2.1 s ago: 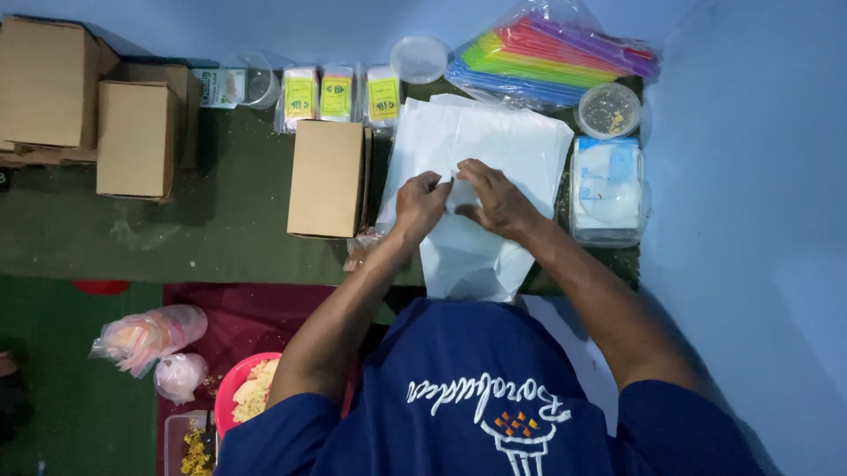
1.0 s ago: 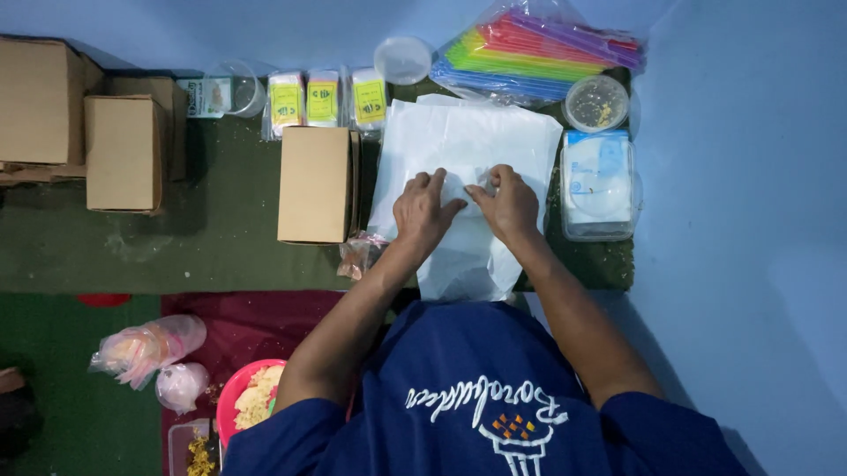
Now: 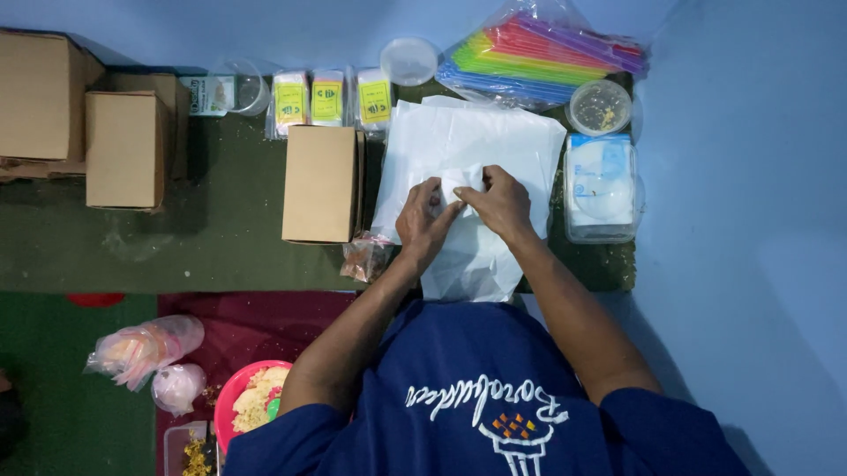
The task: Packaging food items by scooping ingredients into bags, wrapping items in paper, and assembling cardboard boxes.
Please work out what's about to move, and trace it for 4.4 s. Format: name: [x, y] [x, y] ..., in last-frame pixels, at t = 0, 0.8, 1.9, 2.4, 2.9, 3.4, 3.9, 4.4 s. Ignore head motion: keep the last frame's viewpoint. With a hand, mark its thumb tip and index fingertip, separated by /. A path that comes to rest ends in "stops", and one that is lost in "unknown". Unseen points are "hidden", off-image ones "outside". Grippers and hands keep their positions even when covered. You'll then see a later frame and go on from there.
white paper-wrapped food packet: [462, 186] [506, 184] [506, 207] [520, 190] [523, 138] stops
white wrapping paper sheet: [471, 247] [466, 232] [478, 185] [483, 176] [471, 184] stops
left hand: [463, 205]/[440, 179] [429, 188]/[415, 174] [437, 133]/[427, 131] [464, 220]/[456, 195] [459, 237]/[453, 211] [429, 255]/[426, 249] [88, 199]/[102, 234] [115, 179]/[138, 212]
right hand: [457, 187]/[481, 172] [510, 178]/[524, 176] [500, 200]/[518, 203] [509, 189]/[532, 182] [505, 163]/[516, 140] [470, 211]/[480, 194] [469, 214]/[476, 203] [471, 214]/[477, 204]

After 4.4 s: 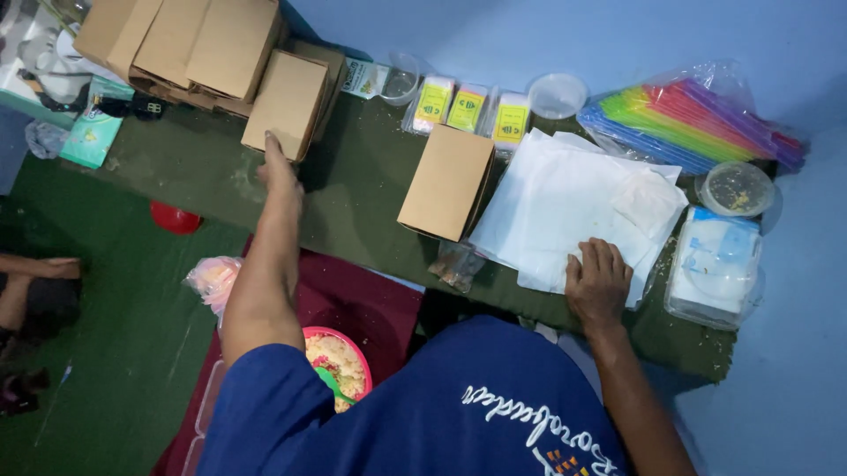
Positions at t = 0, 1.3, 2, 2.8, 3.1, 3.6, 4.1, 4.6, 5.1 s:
brown cardboard food box: [286, 104] [287, 96] [495, 160] [562, 212] [563, 213] [561, 211] [565, 215] [554, 216] [540, 216]
left hand: [272, 130]/[271, 163] [267, 123]/[268, 134] [435, 189]/[432, 181] [541, 282]/[530, 285] [532, 264]/[523, 237] [547, 250]/[526, 215] [567, 294]/[544, 211] [517, 242]/[513, 221] [515, 237]/[499, 238]
right hand: [572, 254]/[581, 246] [574, 251]/[581, 244] [571, 255]/[585, 244] [592, 241]/[605, 228] [587, 241]/[603, 225] [587, 241]/[590, 236] [578, 239]/[602, 224] [596, 244]/[599, 236] [656, 209]/[665, 192]

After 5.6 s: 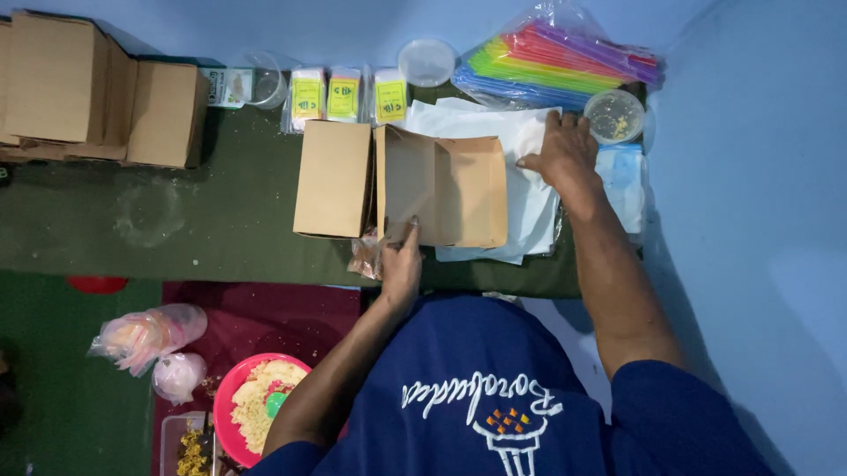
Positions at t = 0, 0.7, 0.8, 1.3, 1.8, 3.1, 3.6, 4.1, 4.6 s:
white paper-wrapped food packet: [537, 140] [539, 144] [548, 138] [466, 172] stops
brown cardboard food box: [443, 189] [447, 188] [447, 188] [444, 190] [451, 188] [471, 186] [452, 178] [443, 184] [438, 182]
left hand: [417, 221]/[414, 218] [420, 216]/[418, 213] [420, 217]/[423, 217] [427, 215]/[433, 225] [435, 224]/[438, 231] [446, 240]/[434, 201] [433, 223]/[434, 226] [417, 237]/[420, 246] [349, 269]/[350, 263]
right hand: [522, 160]/[553, 117] [529, 155]/[557, 139] [532, 141]/[567, 126] [460, 165]/[488, 150] [510, 178]/[521, 165] [508, 208]/[507, 193] [467, 203]/[476, 163] [504, 204]/[512, 183] [509, 221]/[504, 209]

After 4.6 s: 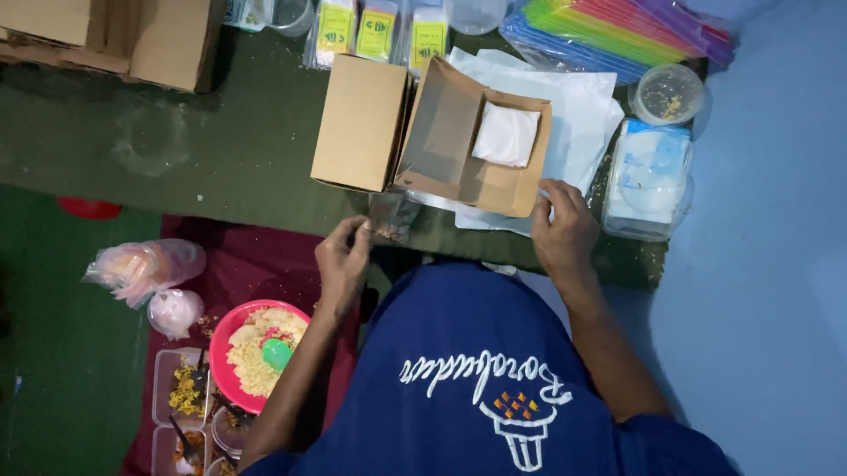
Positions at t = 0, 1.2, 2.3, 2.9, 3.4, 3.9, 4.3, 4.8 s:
small clear sachet of reddish-brown condiment: [386, 222] [392, 221] [485, 184] stops
small clear sachet of brown garnish: [398, 214] hidden [400, 216] [404, 221] [407, 224] [493, 188] [486, 178] [517, 157]
left hand: [367, 225]/[369, 220] [383, 212]/[383, 203] [390, 222]/[378, 214] [389, 221]/[387, 215] [394, 224]/[389, 218] stops
right hand: [542, 195]/[540, 181] [402, 224]/[406, 205] [505, 175]/[518, 150] [406, 215]/[409, 224] [415, 218]/[412, 217] [502, 204]/[500, 194] [494, 169]/[496, 164] [521, 154]/[519, 149]

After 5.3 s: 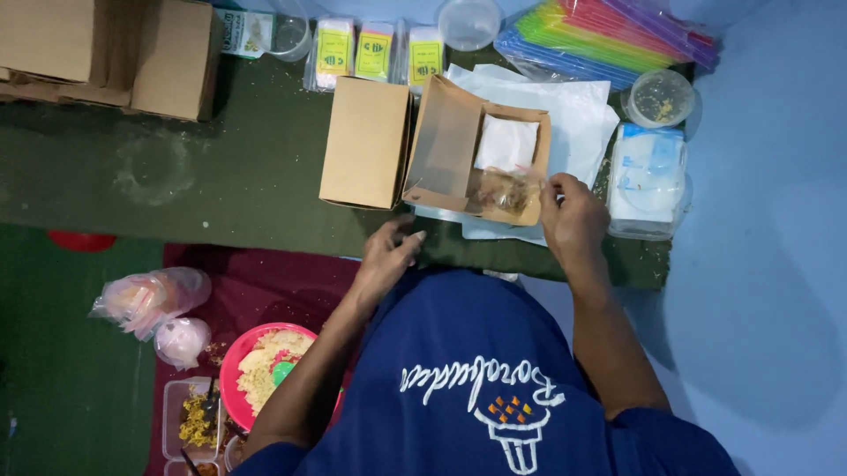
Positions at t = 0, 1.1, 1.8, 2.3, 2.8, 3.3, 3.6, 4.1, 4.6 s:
brown cardboard food box: [476, 153] [510, 163] [506, 163] [508, 164] [496, 171] [502, 169] [506, 167] [514, 164] [521, 150]
left hand: [423, 235]/[416, 224] [471, 225]/[466, 198] [467, 217]/[462, 192] [479, 208]/[470, 190] [497, 228]/[493, 216] [479, 216]/[538, 148] [478, 205]/[542, 144] [498, 197]/[520, 125] [536, 190]/[498, 125]
right hand: [545, 183]/[552, 181] [546, 197]/[550, 175] [526, 197]/[537, 184] [527, 195]/[559, 165] [543, 165]/[539, 145] [553, 171]/[576, 140] [555, 173]/[578, 139] [556, 174]/[583, 145] [548, 177]/[580, 153]

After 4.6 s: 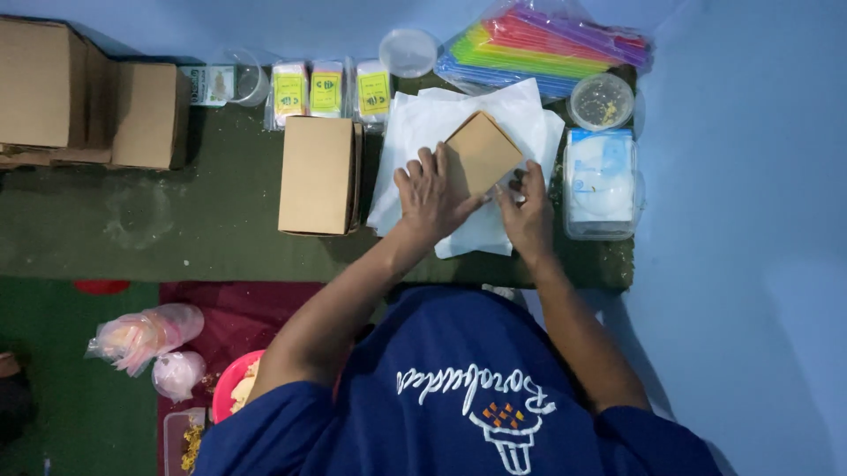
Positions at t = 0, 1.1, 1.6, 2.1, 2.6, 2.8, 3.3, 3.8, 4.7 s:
brown cardboard food box: [467, 165] [366, 155] [310, 171] stops
white wrapping paper sheet: [476, 221] [476, 221] [476, 221] [476, 221] [476, 221] [476, 221] [476, 221] [457, 169] [469, 171]
left hand: [483, 203]/[439, 145] [326, 175]/[316, 150] [275, 179]/[274, 163] [279, 173]/[278, 163] [225, 198]/[218, 187] [270, 260]/[253, 243] [424, 248]/[423, 230] [430, 251]/[426, 229] [439, 244]/[432, 209]
right hand: [497, 189]/[526, 162] [384, 197]/[403, 156] [317, 206]/[341, 164] [317, 211]/[343, 168] [390, 193]/[395, 167] [457, 188]/[467, 162] [499, 192]/[517, 168] [505, 106]/[516, 108] [430, 181]/[429, 151]

